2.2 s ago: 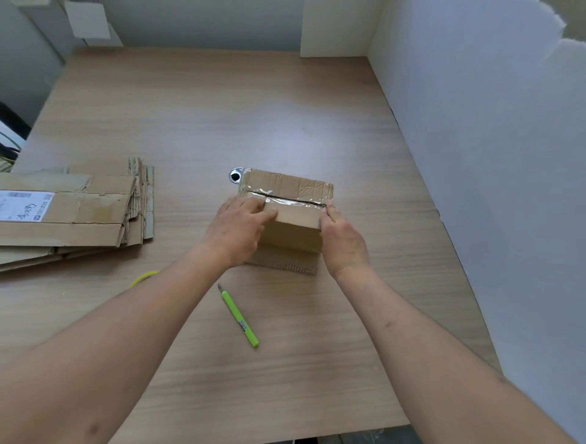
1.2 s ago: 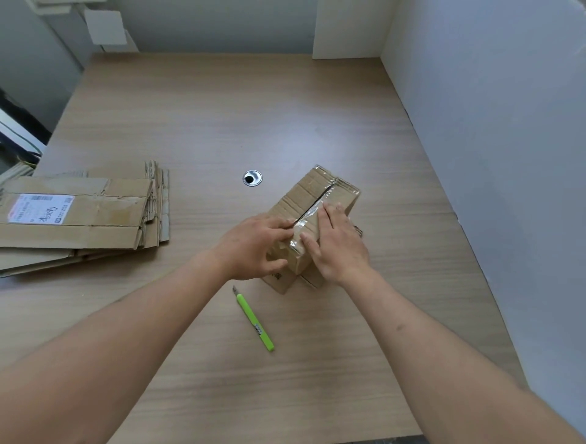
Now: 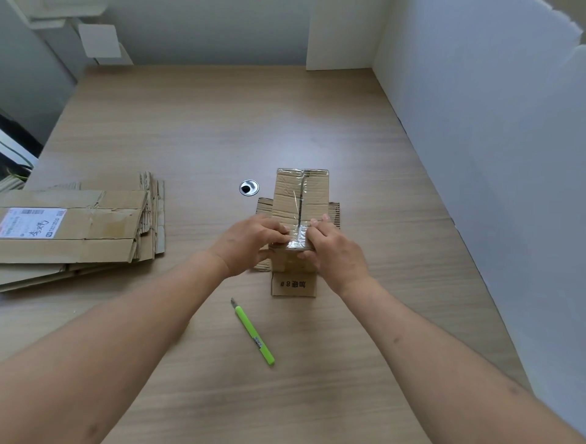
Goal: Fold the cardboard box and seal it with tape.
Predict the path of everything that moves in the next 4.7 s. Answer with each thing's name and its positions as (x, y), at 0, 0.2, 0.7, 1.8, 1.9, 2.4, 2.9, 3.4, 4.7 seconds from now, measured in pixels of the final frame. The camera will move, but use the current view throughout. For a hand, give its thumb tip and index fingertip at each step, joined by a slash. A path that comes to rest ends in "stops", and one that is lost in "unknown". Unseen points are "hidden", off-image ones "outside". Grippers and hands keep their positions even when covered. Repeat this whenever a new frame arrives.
small brown cardboard box: (299, 222) (296, 224) (295, 224) (293, 224) (293, 224) (301, 216) (291, 219) (301, 215) (330, 218)
left hand: (271, 256)/(287, 240) (268, 260)/(280, 247) (273, 254)/(283, 249) (259, 252)/(270, 232) (254, 252)/(264, 225) (239, 257)/(236, 257) (241, 232)/(252, 217) (278, 258)/(297, 240) (279, 257)/(296, 233)
right hand: (303, 255)/(309, 236) (316, 257)/(313, 243) (333, 249)/(319, 236) (280, 263)/(307, 228) (270, 263)/(297, 225) (286, 235)/(309, 217) (340, 240)/(335, 224) (326, 260)/(318, 255) (306, 258)/(343, 223)

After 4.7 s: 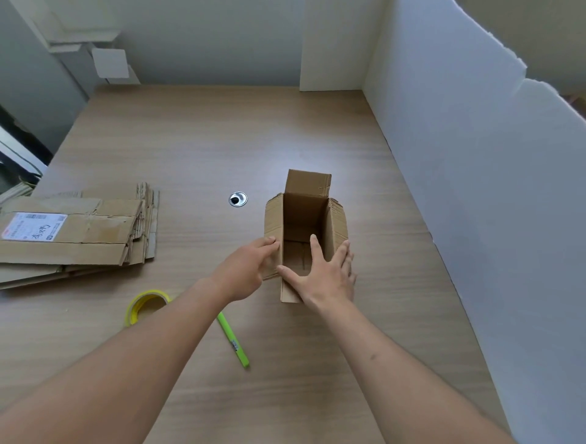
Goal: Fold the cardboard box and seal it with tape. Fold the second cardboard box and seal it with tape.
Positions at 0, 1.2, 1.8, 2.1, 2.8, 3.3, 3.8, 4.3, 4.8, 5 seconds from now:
small brown cardboard box: (306, 229) (363, 201) (364, 179) (372, 172) (385, 158) (383, 168) stops
left hand: (256, 264)/(274, 242) (361, 219)/(362, 200) (371, 194)/(367, 176) (380, 182)/(377, 163) (369, 177)/(361, 163) (349, 209)/(334, 197) (215, 294)/(201, 278) outside outside outside
right hand: (279, 265)/(317, 234) (426, 226)/(426, 190) (421, 186)/(415, 163) (418, 169)/(418, 159) (385, 173)/(384, 168) (375, 198)/(370, 187) (243, 282)/(245, 264) outside/(16, 315) outside/(13, 274) (26, 246)/(55, 238)

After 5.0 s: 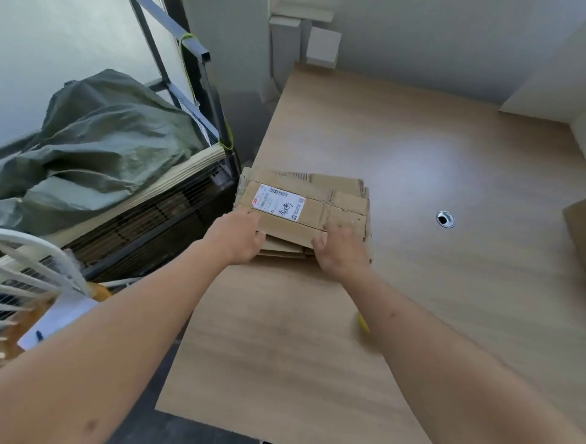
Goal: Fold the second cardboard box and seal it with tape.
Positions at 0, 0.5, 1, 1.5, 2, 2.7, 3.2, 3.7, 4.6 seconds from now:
cardboard box with white shipping label and serrated flaps: (298, 211) (301, 217) (300, 205) (312, 212) (337, 212) (337, 220) (354, 239) (401, 255) (504, 285)
left hand: (261, 231)/(258, 217) (259, 205)/(256, 191) (262, 167)/(267, 157) (259, 183)/(277, 166) (284, 234)/(311, 179) (285, 251)/(301, 173) (316, 268)/(334, 220) (387, 292)/(402, 244) (529, 325)/(546, 279)
right hand: (318, 233)/(325, 227) (324, 222)/(354, 220) (316, 208)/(361, 204) (352, 216)/(373, 193) (356, 254)/(394, 213) (372, 241)/(400, 219) (403, 255)/(429, 234) (470, 275)/(491, 257) outside

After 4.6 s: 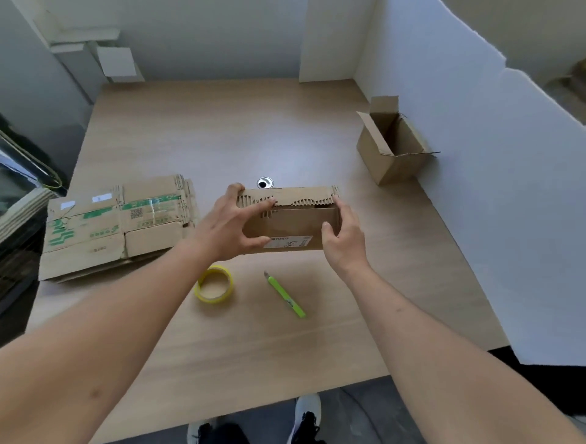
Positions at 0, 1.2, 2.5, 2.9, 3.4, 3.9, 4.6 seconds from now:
cardboard box with white shipping label and serrated flaps: (288, 218) (295, 209) (284, 224) (282, 235) (279, 248) (278, 248) (286, 248)
yellow tape roll: (213, 284) (213, 284) (213, 284) (213, 284) (220, 278) (206, 261) (281, 233)
left hand: (269, 239)/(272, 201) (279, 230)/(277, 198) (266, 240)/(264, 210) (265, 254)/(262, 225) (229, 272)/(217, 258) (208, 269)/(202, 257) (279, 226)/(285, 223)
right hand: (327, 223)/(334, 198) (338, 200)/(330, 215) (304, 230)/(295, 214) (304, 239)/(291, 224) (308, 250)/(291, 233) (305, 251)/(290, 235) (297, 252)/(295, 237)

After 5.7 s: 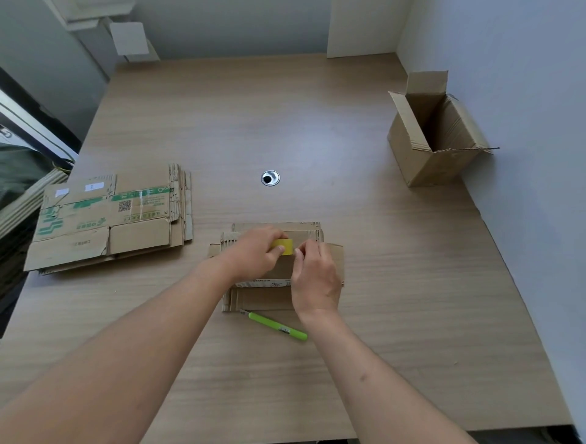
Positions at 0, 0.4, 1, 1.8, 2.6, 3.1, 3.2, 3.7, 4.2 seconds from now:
cardboard box with white shipping label and serrated flaps: (276, 262) (276, 261) (284, 261) (284, 261) (284, 261) (284, 261) (284, 261) (286, 262) (287, 265)
yellow tape roll: (281, 247) (285, 244) (264, 261) (265, 263) (257, 257) (276, 259) (279, 259) (267, 250) (255, 240)
left hand: (281, 246)/(285, 239) (297, 246)/(292, 233) (296, 242)/(284, 227) (296, 240)/(289, 253) (298, 247)/(276, 252) (309, 245)/(286, 243) (310, 245)/(289, 242) (305, 249)/(294, 242) (301, 250)/(296, 237)
right hand: (300, 250)/(302, 253) (301, 252)/(300, 260) (310, 255)/(308, 262) (297, 257)/(298, 254) (329, 251)/(323, 250) (347, 250)/(341, 250) (347, 253)/(341, 253) (321, 261)/(327, 264) (335, 262)/(328, 255)

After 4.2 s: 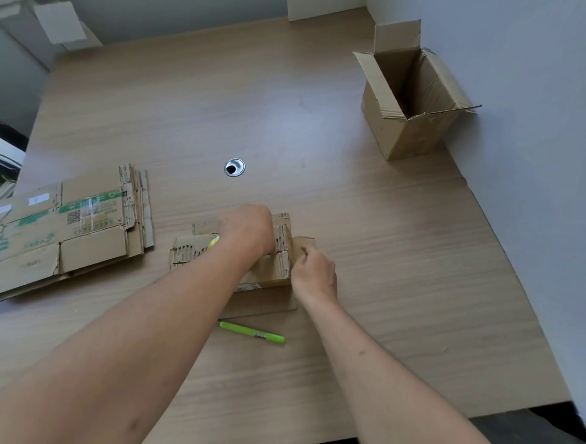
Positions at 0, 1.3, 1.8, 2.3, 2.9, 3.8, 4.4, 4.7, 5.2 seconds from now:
cardboard box with white shipping label and serrated flaps: (253, 265) (233, 264) (227, 263) (227, 264) (236, 260) (233, 257) (238, 256) stops
yellow tape roll: (215, 242) (190, 265) (181, 265) (153, 269) (138, 290) (167, 280) (162, 283) (152, 289) (162, 288)
left hand: (268, 246)/(258, 234) (207, 251)/(223, 251) (191, 247)/(214, 253) (175, 248)/(196, 255) (165, 268)/(183, 263) (178, 271)/(192, 268) (177, 270)/(181, 268) (161, 283)/(174, 278) (171, 282)/(180, 281)
right hand: (307, 255)/(300, 247) (289, 247)/(283, 224) (255, 239)/(280, 227) (253, 240)/(276, 227) (266, 235)/(288, 222) (243, 234)/(285, 212) (194, 256)/(239, 218) (198, 260)/(240, 218) (208, 259)/(235, 231)

